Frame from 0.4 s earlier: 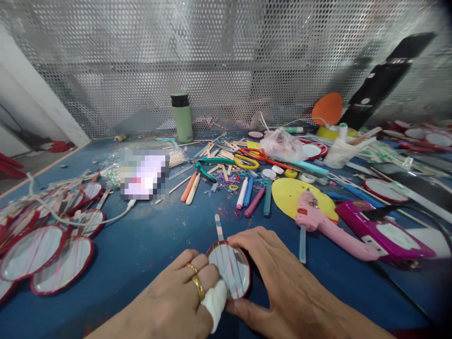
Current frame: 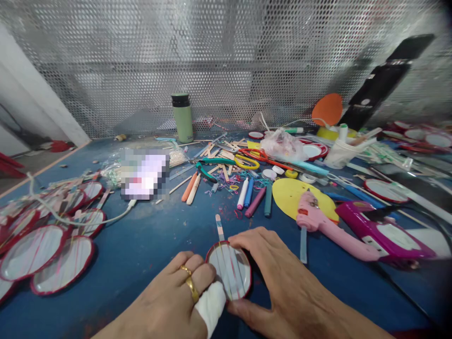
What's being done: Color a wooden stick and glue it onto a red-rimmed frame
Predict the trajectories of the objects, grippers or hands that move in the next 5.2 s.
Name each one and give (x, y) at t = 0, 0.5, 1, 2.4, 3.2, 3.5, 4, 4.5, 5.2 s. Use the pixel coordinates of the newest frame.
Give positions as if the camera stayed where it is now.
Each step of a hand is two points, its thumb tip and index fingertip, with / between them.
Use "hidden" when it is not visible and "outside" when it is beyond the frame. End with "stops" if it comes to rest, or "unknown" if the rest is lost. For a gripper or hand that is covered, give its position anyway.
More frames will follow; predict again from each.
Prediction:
left hand: (207, 280)/(216, 296) (209, 279)/(215, 253) (221, 286)/(221, 246) (213, 289)/(220, 246) (215, 290)/(220, 246) (214, 289)/(221, 246) (220, 289)/(219, 245) (217, 284)/(218, 246) (215, 291)/(221, 248)
right hand: (233, 296)/(230, 258) (238, 295)/(230, 256) (233, 294)/(229, 255) (235, 293)/(229, 256) (233, 297)/(227, 253) (231, 296)/(226, 254) (229, 298)/(227, 251) (229, 309)/(230, 250) (230, 304)/(228, 248)

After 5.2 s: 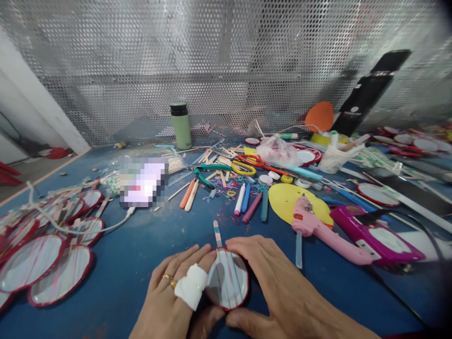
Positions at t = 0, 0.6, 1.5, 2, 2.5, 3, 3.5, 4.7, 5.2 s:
left hand: (213, 299)/(218, 255) (200, 297)/(205, 265) (191, 290)/(193, 242) (187, 289)/(197, 248) (187, 288)/(199, 251) (189, 286)/(200, 249) (216, 303)/(212, 247) (213, 288)/(217, 243) (213, 291)/(218, 243)
right hand: (227, 312)/(225, 255) (277, 335)/(255, 279) (241, 309)/(235, 257) (242, 304)/(235, 259) (241, 302)/(237, 258) (241, 304)/(236, 257) (231, 303)/(226, 250) (228, 301)/(227, 257) (231, 300)/(226, 257)

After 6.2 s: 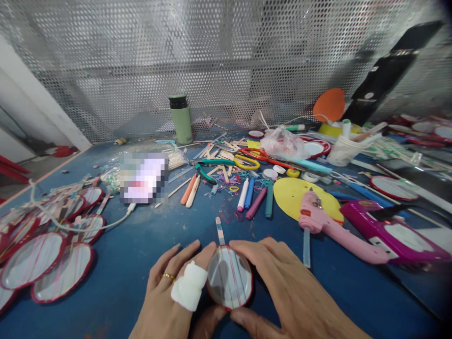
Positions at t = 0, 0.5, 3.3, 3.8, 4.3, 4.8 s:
green-handled cutting pliers: (208, 168) (208, 168) hidden (222, 102) outside (275, 32)
left hand: (215, 288)/(220, 243) (214, 288)/(219, 243) (189, 200)/(187, 197) (207, 187)/(203, 177) (200, 187)/(196, 179) (176, 191)/(180, 191)

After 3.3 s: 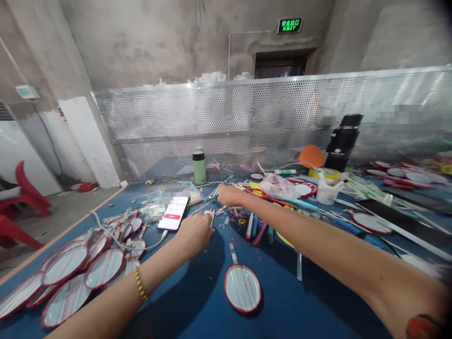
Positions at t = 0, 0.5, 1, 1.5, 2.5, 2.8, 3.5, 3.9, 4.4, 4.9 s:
green-handled cutting pliers: hidden (231, 170) (253, 140) (251, 158) (240, 196) (250, 205) (246, 210) (247, 209) (233, 216) (227, 220)
left hand: (208, 228)/(206, 227) (219, 220)/(216, 212) (215, 219)/(212, 213) (197, 221)/(199, 223) (208, 219)/(205, 210) (210, 218)/(207, 210) (201, 222)/(201, 221) (210, 227)/(213, 224) (201, 220)/(196, 211) (200, 224)/(199, 211)

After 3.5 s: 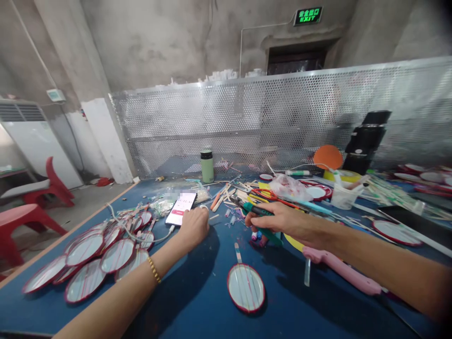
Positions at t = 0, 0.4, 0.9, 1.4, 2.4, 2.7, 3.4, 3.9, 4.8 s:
green-handled cutting pliers: (253, 210) (253, 209) (237, 215) (231, 218) stops
thin wooden stick: (213, 218) (222, 218) (212, 211) (213, 216) (214, 216) stops
left hand: (207, 220)/(207, 219) (216, 225)/(219, 222) (207, 218)/(203, 208) (206, 221)/(205, 209) (207, 222)/(207, 215) (208, 222)/(208, 215) stops
right hand: (248, 220)/(247, 224) (251, 221)/(248, 221) (241, 231)/(235, 228) (234, 236)/(228, 233) (246, 242)/(237, 237) stops

